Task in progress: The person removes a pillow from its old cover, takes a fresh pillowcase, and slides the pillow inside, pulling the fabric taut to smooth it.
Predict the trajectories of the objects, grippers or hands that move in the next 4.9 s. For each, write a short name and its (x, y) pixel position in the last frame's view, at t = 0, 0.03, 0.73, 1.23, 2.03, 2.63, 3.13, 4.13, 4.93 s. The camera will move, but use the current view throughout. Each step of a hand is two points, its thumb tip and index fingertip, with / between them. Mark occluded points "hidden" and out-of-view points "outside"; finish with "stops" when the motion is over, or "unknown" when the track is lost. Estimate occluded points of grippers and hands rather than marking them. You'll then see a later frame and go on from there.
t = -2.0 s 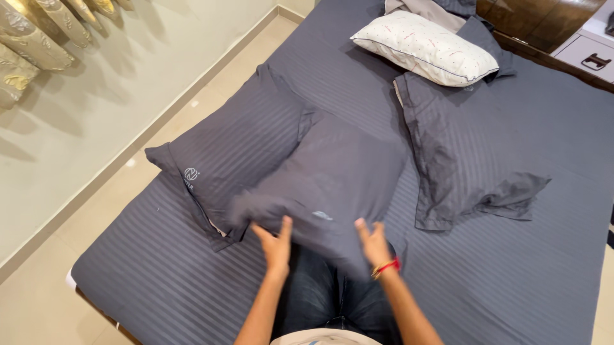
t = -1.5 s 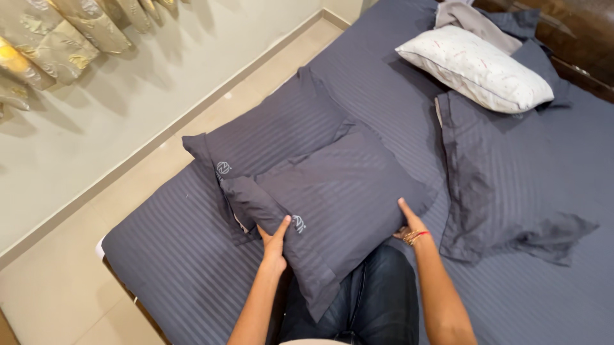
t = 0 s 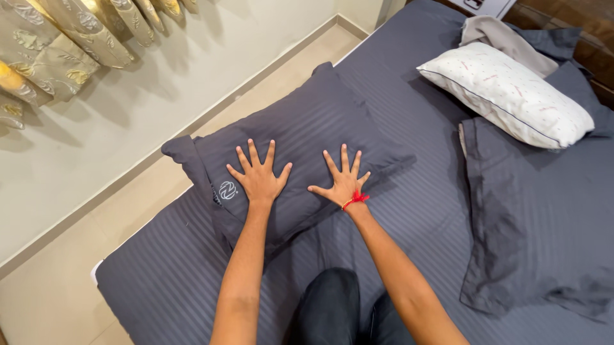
grey striped pillow with logo: (286, 153) (287, 151) (285, 150) (301, 195) stops
grey striped pillowcase: (539, 220) (539, 220) (539, 220) (530, 201) (475, 240) (429, 269) (411, 284) (451, 231) (433, 277)
left hand: (290, 165)/(273, 141) (291, 165)/(273, 141) (287, 164)/(268, 140) (341, 198)/(334, 182) (386, 218)/(373, 207) (383, 247)/(355, 235) (368, 255)/(348, 235) (419, 261)/(374, 214) (383, 304)/(350, 253)
right hand: (308, 192)/(325, 153) (309, 192)/(326, 152) (325, 192)/(336, 157) (468, 242)/(513, 216) (422, 263)/(431, 263) (470, 284)/(480, 293) (455, 291)/(450, 291) (448, 246)/(482, 259) (419, 299)/(461, 316)

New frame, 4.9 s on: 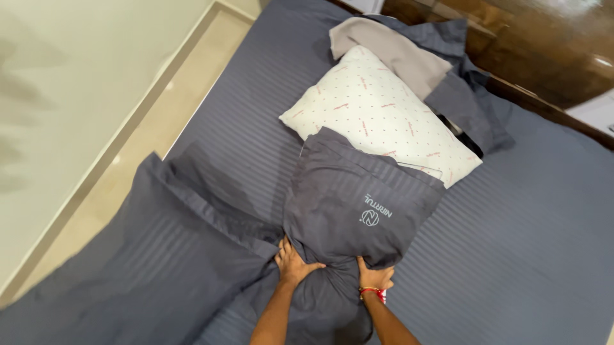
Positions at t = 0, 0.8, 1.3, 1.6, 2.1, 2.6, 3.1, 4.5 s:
grey striped pillowcase: (350, 225) (348, 164) (343, 231) (342, 224) (409, 202) (468, 198) stops
dusty pink pillow cover: hidden hidden hidden (285, 190) (317, 227) (350, 211) (328, 215) (363, 161)
left hand: (325, 266)/(289, 232) (322, 195)/(284, 181) (299, 236)/(271, 233) (286, 234)/(270, 225) (297, 241)/(296, 233) (334, 264)/(326, 243) (351, 239)/(348, 224) (374, 200)/(369, 191)
right hand: (356, 252)/(394, 255) (369, 199)/(387, 200) (387, 245)/(406, 236) (405, 244)/(416, 258) (528, 184)/(519, 187) (413, 252)/(417, 243) (362, 273)/(358, 256) (373, 205)/(373, 190)

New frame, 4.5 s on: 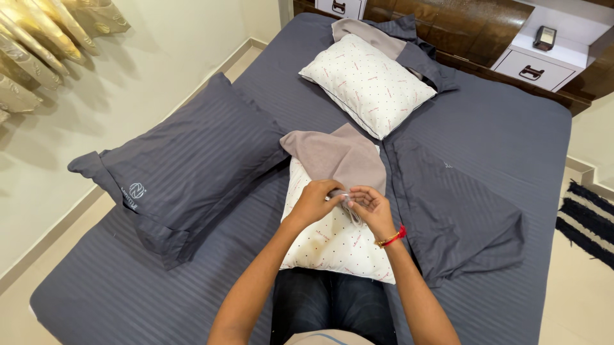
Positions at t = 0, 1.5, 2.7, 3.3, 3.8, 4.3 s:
dusty pink pillow cover: (341, 161) (334, 177) (329, 154) (332, 156) stops
white dotted pillow: (336, 230) (336, 238) (336, 255) (335, 242) (331, 249) (331, 253)
left hand: (346, 198)/(343, 190) (287, 215)/(288, 208) (299, 181)/(295, 175) (300, 176)/(295, 171) (305, 181)/(303, 177) (315, 185)/(317, 181)
right hand: (349, 204)/(350, 190) (378, 227)/(373, 220) (346, 194)/(351, 186) (312, 210)/(332, 193) (323, 197)/(337, 186) (330, 196)/(339, 183)

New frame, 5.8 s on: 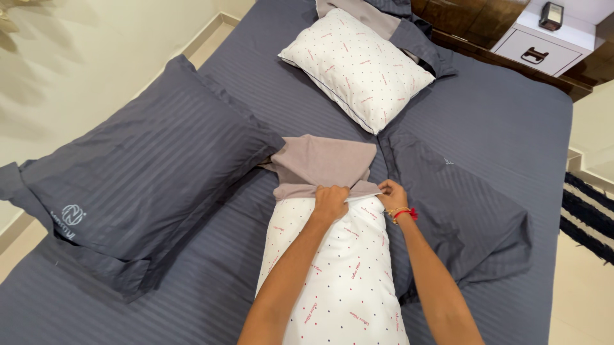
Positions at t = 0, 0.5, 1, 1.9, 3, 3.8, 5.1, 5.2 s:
dusty pink pillow cover: (323, 165) (324, 164) (325, 167) (325, 176) (321, 177) stops
white dotted pillow: (333, 273) (331, 274) (332, 279) (330, 280) (332, 292) (323, 287) (328, 282) (328, 281)
left hand: (343, 202)/(344, 196) (365, 217)/(351, 199) (339, 197)/(340, 189) (269, 215)/(264, 204) (273, 224)/(263, 212) (278, 213)/(274, 206) (274, 215)/(267, 213) (274, 216)/(268, 213)
right hand: (377, 194)/(378, 189) (374, 197)/(378, 191) (370, 222)/(374, 214) (361, 219)/(365, 215) (372, 228)/(377, 224) (336, 215)/(333, 206) (367, 216)/(373, 212) (369, 215)/(367, 212)

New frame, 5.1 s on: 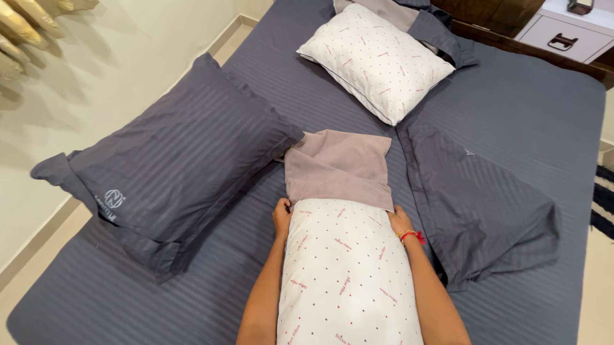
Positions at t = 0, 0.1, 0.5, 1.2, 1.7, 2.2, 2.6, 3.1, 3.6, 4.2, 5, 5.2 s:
dusty pink pillow cover: (339, 168) (338, 167) (339, 174) (335, 172) (339, 171) (336, 179) (336, 188) (342, 168) (335, 181) (338, 179) (338, 180) (334, 177)
white dotted pillow: (347, 268) (347, 268) (348, 272) (347, 275) (352, 283) (352, 288) (352, 297) (359, 288) (356, 290) (349, 278) (349, 279) (344, 279)
left hand: (295, 204)/(288, 202) (295, 205)/(289, 202) (295, 225)/(293, 221) (322, 204)/(323, 199) (315, 200)/(312, 195) (290, 223)/(288, 214) (287, 241)/(285, 232) (313, 207)/(316, 206) (313, 212)/(315, 208) (290, 226)/(288, 214) (292, 234)/(290, 221) (288, 216)/(292, 205)
right hand: (386, 206)/(392, 202) (388, 204)/(386, 202) (386, 217)/(387, 211) (360, 210)/(362, 201) (367, 208)/(366, 198) (387, 221)/(390, 211) (390, 230)/(389, 214) (365, 205)/(362, 199) (392, 210)/(387, 201) (389, 220)/(389, 203) (392, 220)/(393, 208) (383, 212)/(383, 204)

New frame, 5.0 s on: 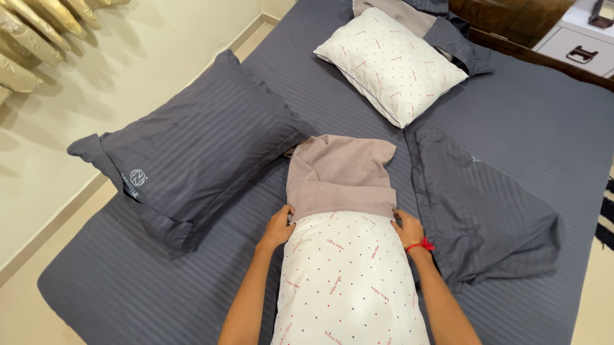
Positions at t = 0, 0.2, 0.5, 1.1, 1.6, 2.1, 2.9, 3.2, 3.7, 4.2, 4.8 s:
white dotted pillow: (345, 271) (340, 269) (342, 269) (345, 271) (349, 273) (347, 271) (348, 281) (351, 281) (358, 280) stops
left hand: (294, 224)/(293, 212) (291, 206)/(296, 195) (298, 202)/(301, 196) (291, 216)/(287, 209) (291, 226)/(286, 211) (303, 209)/(307, 206) (294, 223)/(297, 217) (296, 235)/(296, 228) (371, 226)/(354, 188) (354, 213)/(356, 208) (351, 207)/(355, 198)
right hand: (390, 219)/(393, 207) (382, 209)/(383, 202) (369, 215)/(365, 210) (383, 223)/(382, 213) (388, 230)/(388, 214) (376, 209)/(373, 201) (387, 227)/(386, 216) (389, 225)/(389, 213) (392, 215)/(391, 203) (381, 228)/(386, 216) (403, 235)/(411, 217)

